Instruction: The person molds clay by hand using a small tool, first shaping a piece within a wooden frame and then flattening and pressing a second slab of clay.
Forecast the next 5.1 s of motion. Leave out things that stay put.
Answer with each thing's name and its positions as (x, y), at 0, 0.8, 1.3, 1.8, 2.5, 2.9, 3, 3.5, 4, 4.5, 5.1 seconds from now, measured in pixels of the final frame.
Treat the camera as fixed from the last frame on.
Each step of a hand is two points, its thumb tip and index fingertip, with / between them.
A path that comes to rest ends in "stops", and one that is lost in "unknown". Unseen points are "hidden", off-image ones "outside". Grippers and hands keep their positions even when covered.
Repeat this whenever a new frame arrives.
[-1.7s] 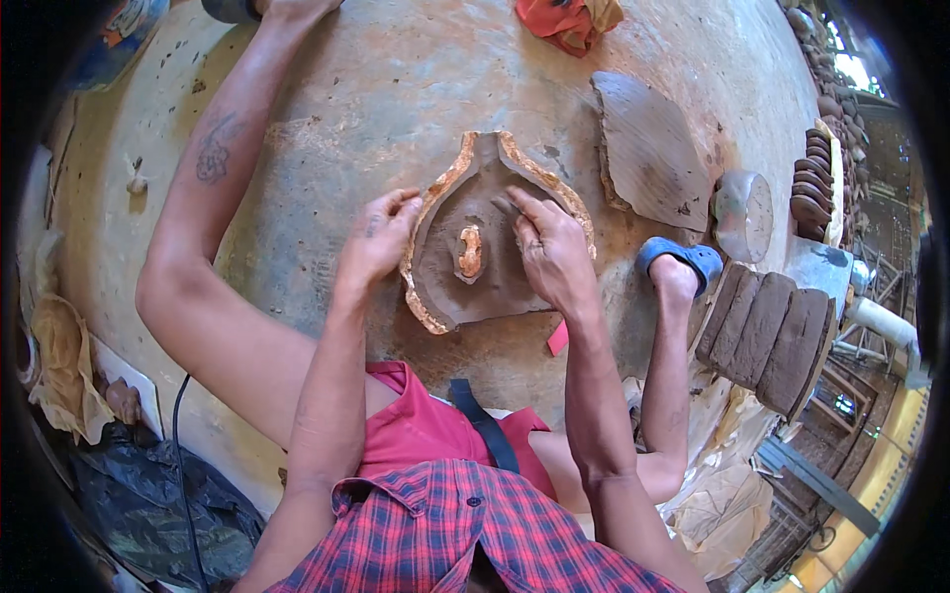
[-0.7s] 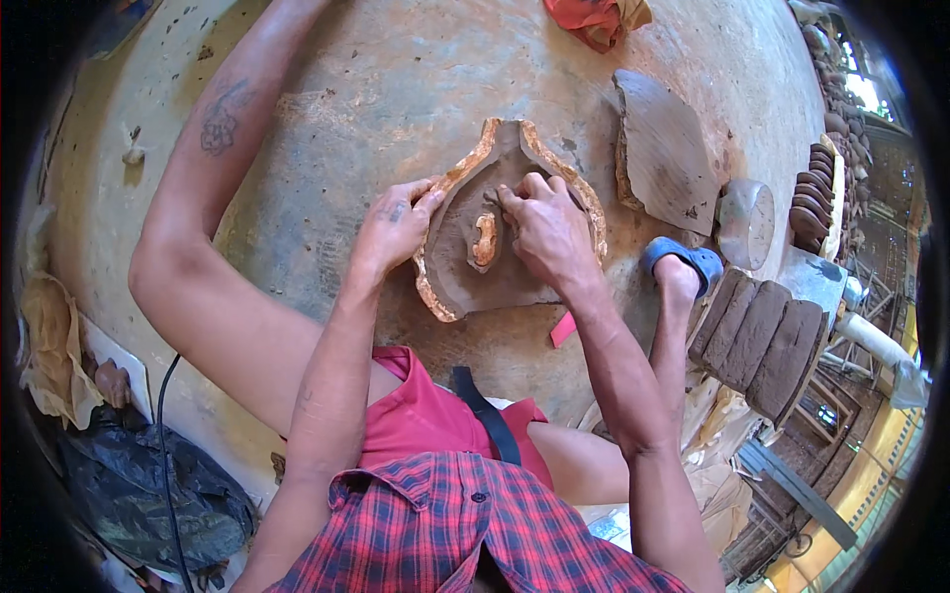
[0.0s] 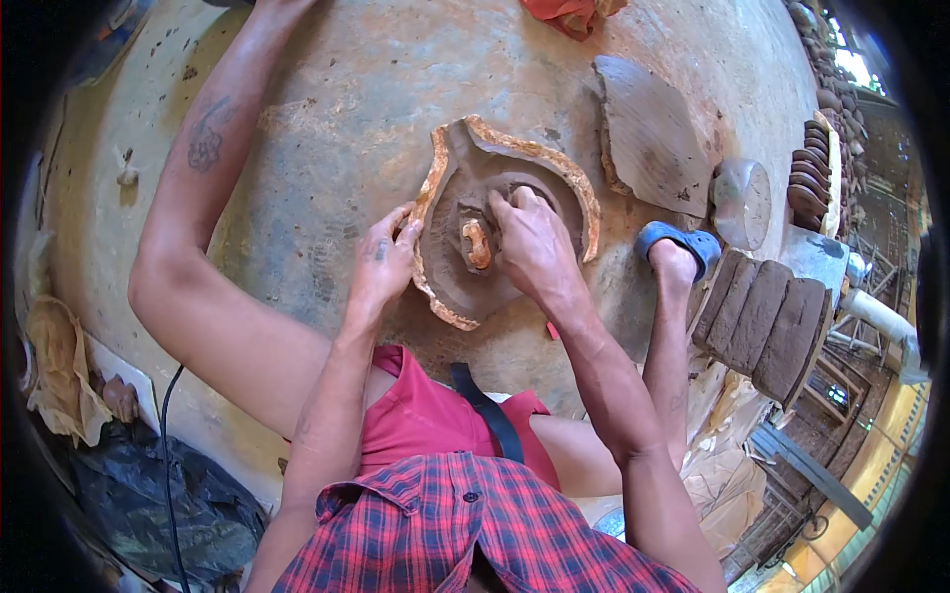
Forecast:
thin clay coil: (472, 206) hidden hidden hidden (488, 284) (487, 294) (488, 297) (471, 299) (466, 284) (457, 271) (450, 248)
left hand: (417, 219)/(414, 206) (414, 239)/(411, 223) (413, 237)/(410, 224) (409, 235)/(407, 223) (415, 238)/(397, 216) (490, 319)/(472, 296) (497, 320)/(475, 296) (466, 313)/(460, 295) (447, 294)/(449, 273) (443, 278)/(448, 256) (435, 254)/(450, 233)
right hand: (504, 225)/(493, 200) (505, 254)/(500, 217) (502, 271)/(501, 236) (500, 284)/(503, 248) (486, 298)/(503, 267) (502, 280)/(494, 282) (518, 273)/(515, 275) (500, 289)/(476, 201) (475, 295)/(496, 210) (466, 284)/(510, 232) (455, 269)/(502, 233)

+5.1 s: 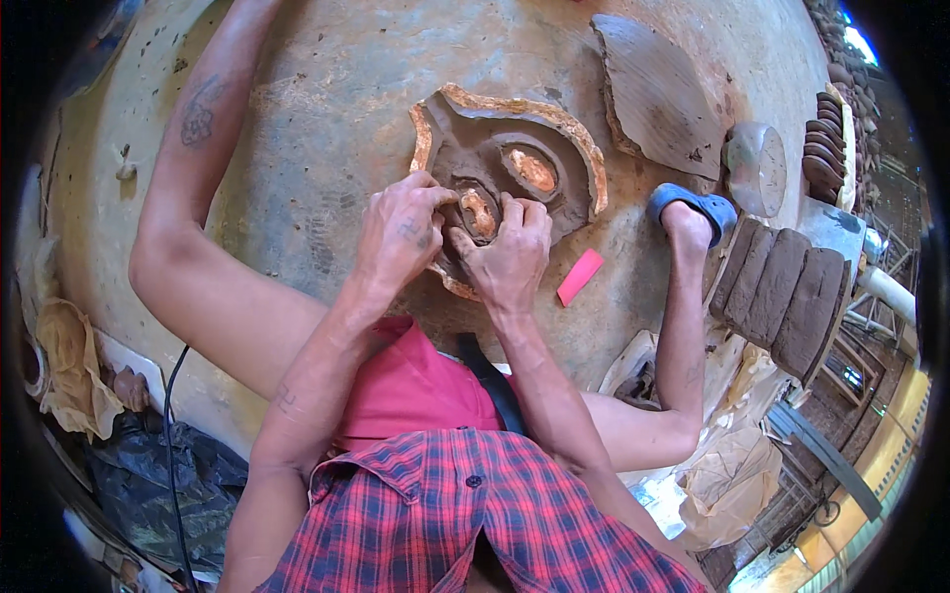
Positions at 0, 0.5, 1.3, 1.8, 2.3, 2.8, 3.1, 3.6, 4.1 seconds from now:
thin clay coil: (451, 212) (440, 185) hidden hidden hidden hidden hidden hidden hidden
left hand: (435, 219)/(451, 197) (424, 193)/(440, 167) (396, 170)/(393, 149) (405, 173)/(403, 159) (420, 189)/(415, 185) (420, 189)/(414, 184) (415, 161)/(411, 165) stops
right hand: (458, 234)/(505, 195) (452, 220)/(507, 191) (449, 194)/(487, 169) (452, 181)/(481, 174) (468, 164)/(493, 156) (539, 130)/(545, 121) (520, 191)/(476, 145) (517, 245)/(498, 178) (519, 220)/(524, 221)

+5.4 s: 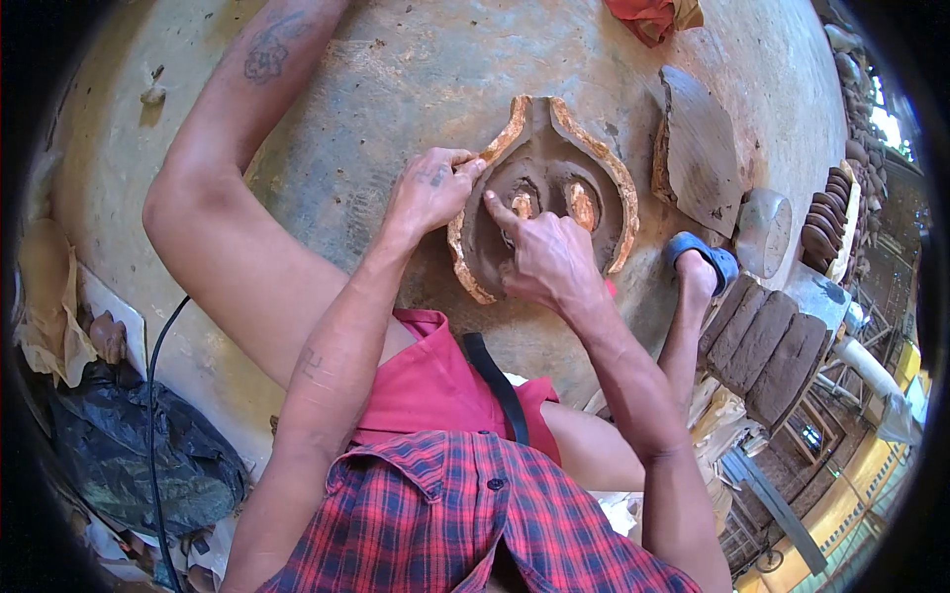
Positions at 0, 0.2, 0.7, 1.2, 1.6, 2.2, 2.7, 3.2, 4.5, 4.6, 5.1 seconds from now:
clay-lined mold with orange rim: (543, 200) (544, 203) (543, 206) (549, 204) (549, 203) (554, 203) (555, 201) (554, 201) (546, 204) (546, 203) (524, 181)
left hand: (478, 164)/(467, 159) (477, 162)/(467, 159) (472, 161)/(463, 161) (468, 186)/(469, 187) (471, 187)/(470, 184) (474, 190)/(471, 182) (479, 191)/(478, 187) (479, 190)/(478, 186) (466, 186)/(467, 187) (463, 184)/(465, 186) (429, 166)/(421, 156)
right hand: (519, 261)/(500, 191) (532, 280)/(489, 222) (608, 262)/(604, 258) (547, 231)/(541, 230) (524, 216)/(531, 208) (515, 186)/(527, 175) (493, 204)/(510, 187) (479, 231)/(522, 176) (491, 309)/(498, 243) (493, 310)/(497, 250) (723, 437)/(733, 440)

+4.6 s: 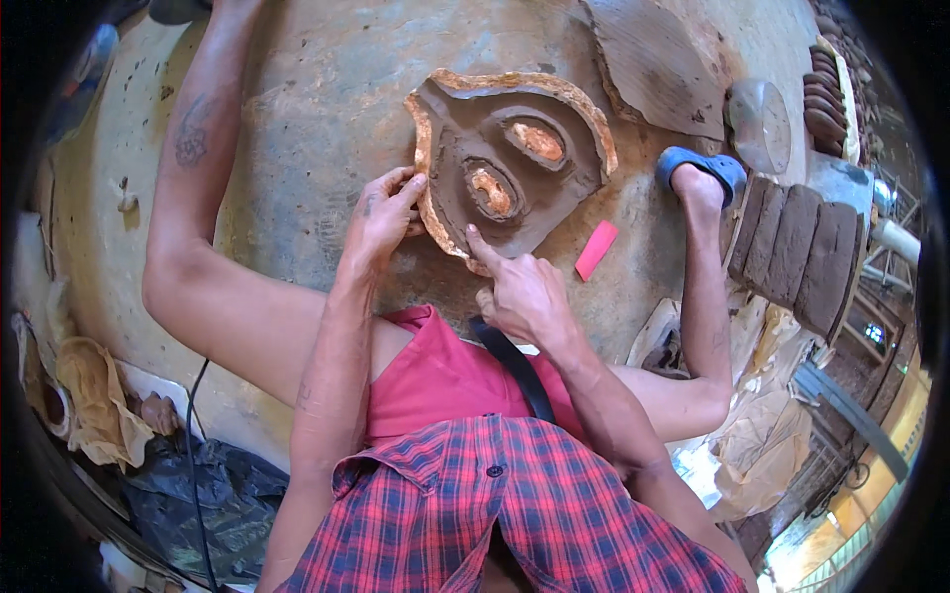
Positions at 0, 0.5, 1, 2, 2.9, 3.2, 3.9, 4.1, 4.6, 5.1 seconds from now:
clay-lined mold with orange rim: (509, 165) (471, 148) (482, 149) (514, 150) (518, 147) (519, 146) (517, 155) (516, 155) (513, 156) (506, 156)
left hand: (421, 176)/(428, 177) (389, 171)/(383, 164) (400, 211)/(407, 177) (429, 157)/(433, 158) (437, 159)/(434, 155) (439, 158)/(437, 155) (430, 157)/(433, 156) (426, 158)/(429, 156) (424, 160)/(426, 160) (479, 226)/(419, 178)
right hand: (489, 287)/(476, 227) (780, 357)/(791, 358) (705, 382)/(714, 381) (469, 202)/(482, 187) (471, 224)/(470, 198) (459, 229)/(473, 170) (530, 294)/(511, 229) (538, 288)/(511, 228) (540, 286)/(506, 231) (564, 259)/(529, 214)

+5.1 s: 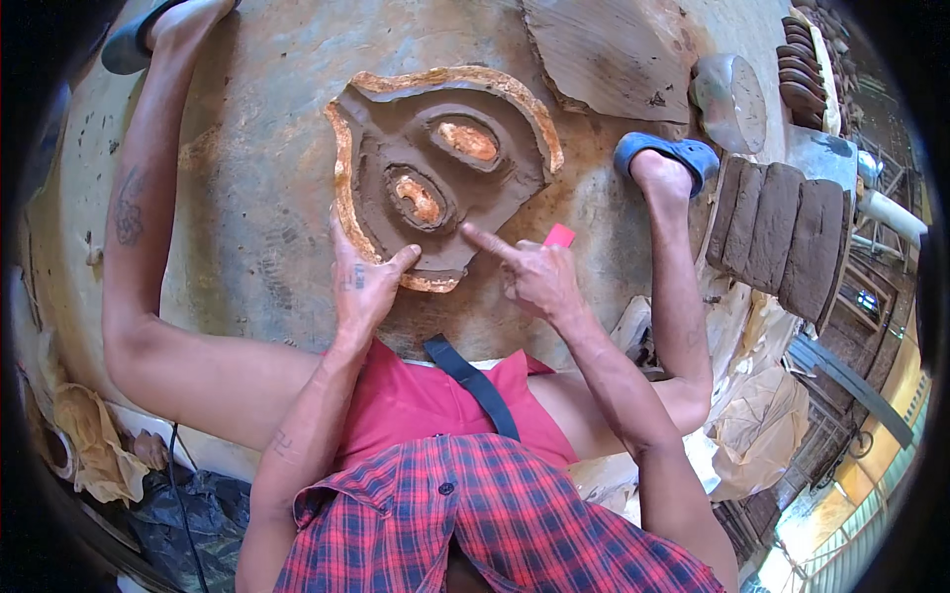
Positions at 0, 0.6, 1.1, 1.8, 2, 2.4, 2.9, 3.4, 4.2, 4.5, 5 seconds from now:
clay-lined mold with orange rim: (439, 169) (437, 169) (422, 160) (417, 162) (423, 161) (425, 164) (430, 162) stops
left hand: (416, 248)/(352, 203) (410, 249)/(344, 197) (340, 186)/(283, 135) (335, 180)/(313, 167) (337, 178)/(317, 165) (342, 173)/(325, 165) (329, 159)/(324, 166) (331, 156)/(326, 158) (311, 162)/(321, 167) (311, 171)/(322, 175) (322, 213)/(343, 213)
right hand: (514, 270)/(469, 228) (534, 233)/(508, 179) (580, 223)/(605, 195) (698, 350)/(711, 356) (698, 351)/(711, 357) (724, 337)/(736, 345) (529, 206)/(537, 179) (507, 198)/(513, 181) (519, 245)/(501, 190) (514, 275)/(503, 210) (461, 292)/(494, 229)

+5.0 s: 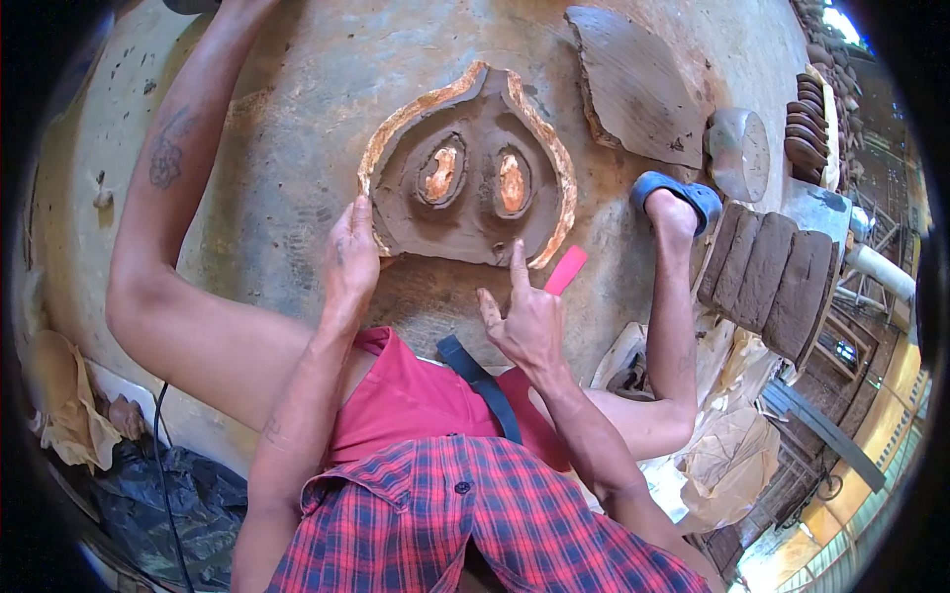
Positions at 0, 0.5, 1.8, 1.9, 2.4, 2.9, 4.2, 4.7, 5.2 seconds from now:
flat pink scraper: (566, 271) (566, 271) (595, 259) (616, 255) (508, 146) (474, 117) hidden (564, 284) (564, 284)
lump of clay trimmings: hidden hidden hidden hidden hidden hidden (432, 269) (459, 308) (681, 325)
left hand: (358, 200)/(373, 205) (364, 210)/(385, 207) (409, 162)/(364, 158) (411, 158)/(365, 158) (412, 140)/(376, 151) (419, 135)/(382, 144) (461, 263)/(476, 250) (465, 319)/(467, 322) (615, 298)/(622, 248)
right hand: (480, 297)/(518, 242) (426, 303)/(437, 226) (585, 271)/(598, 272) (597, 258)/(605, 268) (479, 163)/(495, 131) (433, 148)/(433, 122) (462, 272)/(470, 265) (538, 310)/(557, 262) (682, 332)/(698, 311)

